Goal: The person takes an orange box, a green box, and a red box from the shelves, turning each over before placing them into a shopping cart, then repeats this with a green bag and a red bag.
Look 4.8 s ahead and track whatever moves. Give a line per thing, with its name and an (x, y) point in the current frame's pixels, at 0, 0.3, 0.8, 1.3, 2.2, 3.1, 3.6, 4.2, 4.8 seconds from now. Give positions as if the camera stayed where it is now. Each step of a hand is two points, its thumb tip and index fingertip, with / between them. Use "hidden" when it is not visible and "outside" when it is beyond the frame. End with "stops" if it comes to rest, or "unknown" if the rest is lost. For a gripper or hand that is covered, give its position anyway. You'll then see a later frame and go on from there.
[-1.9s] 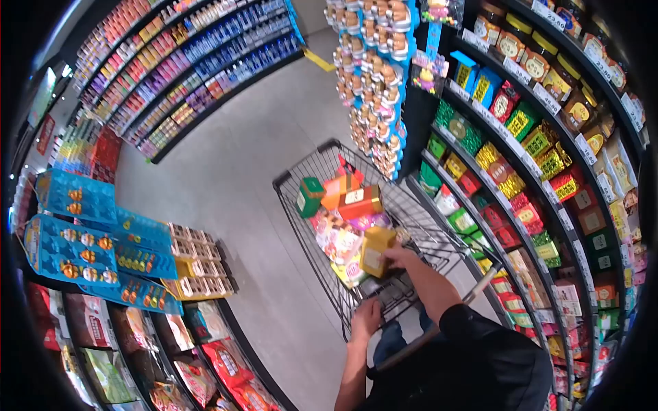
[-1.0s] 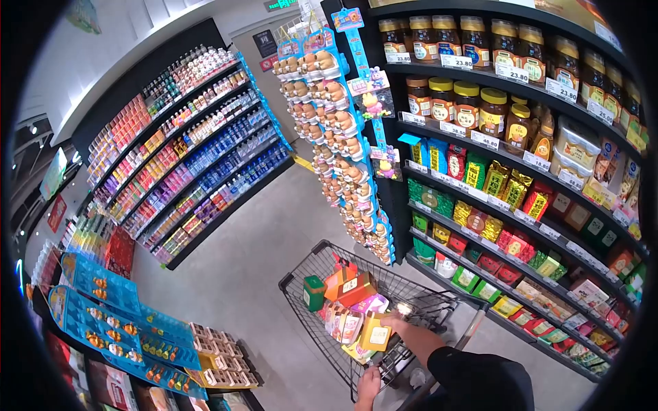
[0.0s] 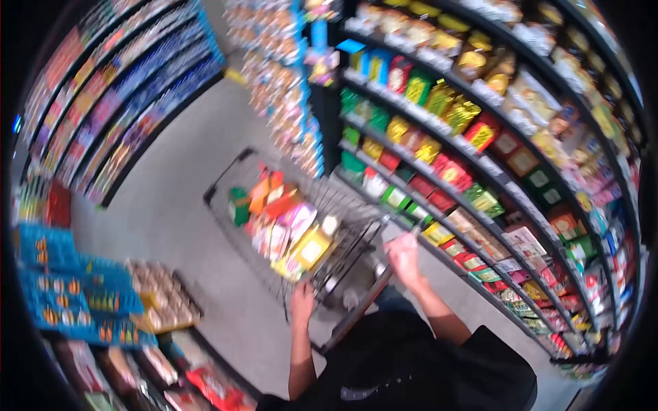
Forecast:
metal shopping cart: (298, 241) (316, 233) (366, 215) (401, 218) (397, 243) (502, 319) (538, 363) (569, 376) (578, 349)
gold box: (311, 248) (315, 244) (316, 248) (301, 258) (268, 267) (268, 267) (268, 267) (268, 267) hidden
left hand: (308, 285)/(309, 281) (312, 255)/(306, 241) (318, 250)/(321, 231) (316, 247)/(308, 245) (363, 306)/(356, 307) (434, 342)/(419, 351) (463, 375)/(455, 375) (513, 360)/(525, 342) (527, 343)/(537, 328)
right hand: (392, 252)/(386, 249) (390, 254)/(385, 248) (389, 254)/(389, 249) (388, 254)/(390, 251) (392, 263)/(397, 264) (461, 307)/(465, 306) (494, 340)/(495, 334) (541, 341)/(546, 332) (624, 279)/(627, 275)

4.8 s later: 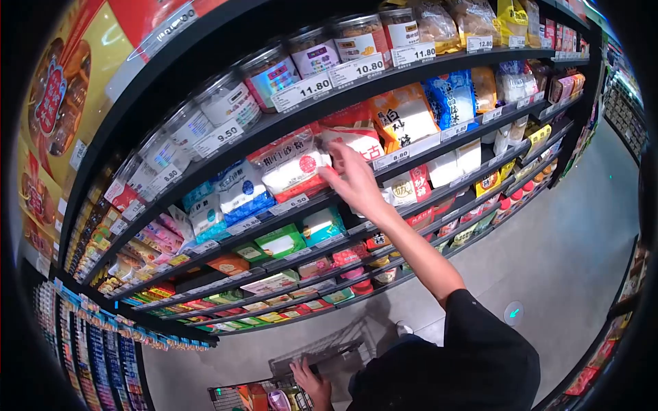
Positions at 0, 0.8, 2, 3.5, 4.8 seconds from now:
red and white sugar bag: (291, 164) (280, 161) (356, 248) (390, 256) (391, 258)
left hand: (320, 376)/(304, 360) (270, 189)/(256, 180) (348, 265)/(339, 250) (377, 278)/(373, 260) (388, 291)/(376, 270)
right hand: (324, 171)/(334, 149) (305, 173)/(318, 161) (391, 263)/(390, 257) (410, 279)/(406, 269) (409, 284)/(407, 271)

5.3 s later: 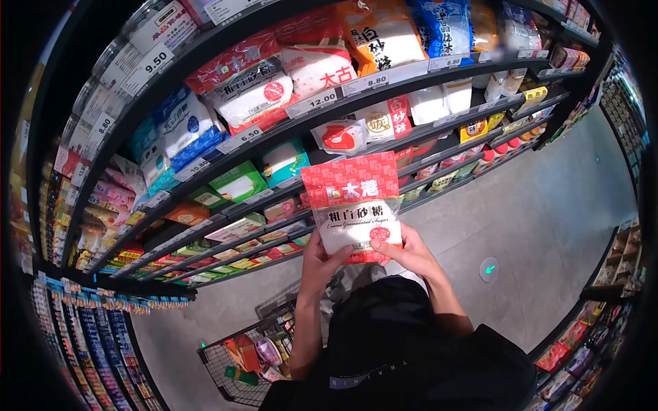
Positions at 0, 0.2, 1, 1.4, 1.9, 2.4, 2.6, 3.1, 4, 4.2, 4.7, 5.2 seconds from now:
metal shopping cart: (252, 358) (252, 358) (252, 358) (252, 358) (252, 358) (252, 358) (252, 358) (252, 358) (252, 358) (252, 358) (252, 358) (255, 410)
red and white sugar bag: (354, 209) (344, 210) (346, 209) (355, 204) (316, 228) (363, 218) (361, 222) (357, 224) (263, 364) (265, 380) (261, 368) (252, 369)
left hand: (351, 249)/(335, 220) (343, 251)/(327, 224) (344, 249)/(329, 223) (334, 218)/(343, 210) (331, 221)/(352, 229) (341, 240)/(339, 227) (348, 254)/(340, 231) (343, 254)/(334, 233) (279, 382)/(268, 376) (282, 394)/(272, 387) (301, 380)/(286, 379) (308, 381)/(298, 378)
right hand: (374, 244)/(371, 228) (366, 244)/(363, 231) (368, 243)/(365, 232) (369, 254)/(374, 223) (366, 288)/(353, 256) (373, 231)/(374, 217) (372, 233)/(372, 219) (370, 234)/(369, 219) (275, 362)/(264, 352) (274, 381)/(262, 372) (252, 360)/(251, 355) (243, 359)/(242, 356)

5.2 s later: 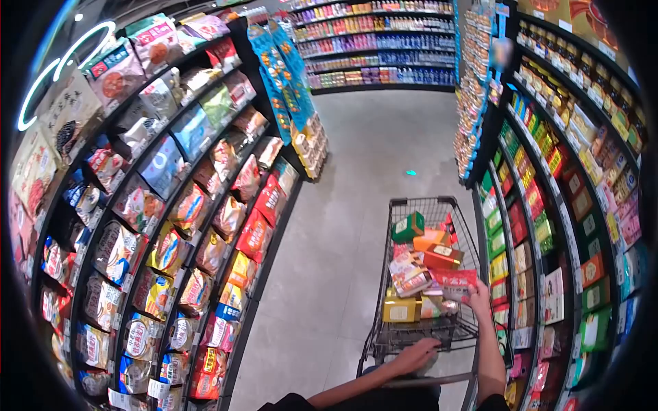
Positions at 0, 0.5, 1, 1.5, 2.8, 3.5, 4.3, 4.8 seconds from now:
metal shopping cart: (427, 288) (430, 285) (491, 348) hidden hidden hidden hidden outside
red and white sugar bag: (452, 286) (440, 294) hidden hidden hidden hidden hidden hidden
left hand: (434, 354)/(438, 343) (425, 357)/(433, 343) (445, 409)/(456, 409) outside unknown
right hand: (470, 286)/(471, 282) (445, 294)/(448, 290) (478, 368)/(480, 368) outside unknown

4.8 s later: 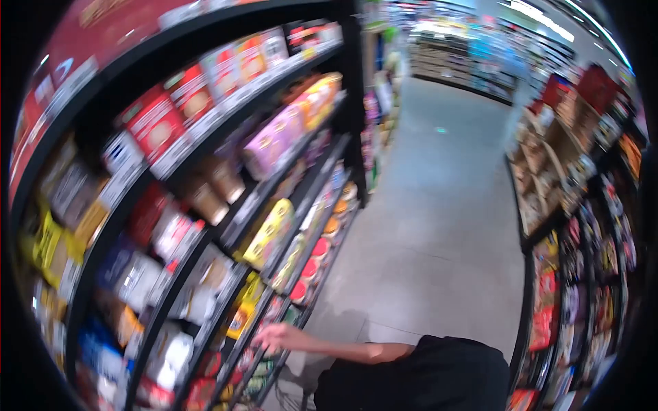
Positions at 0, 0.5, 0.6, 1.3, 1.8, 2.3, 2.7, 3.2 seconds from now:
metal shopping cart: (291, 399) outside outside outside stops

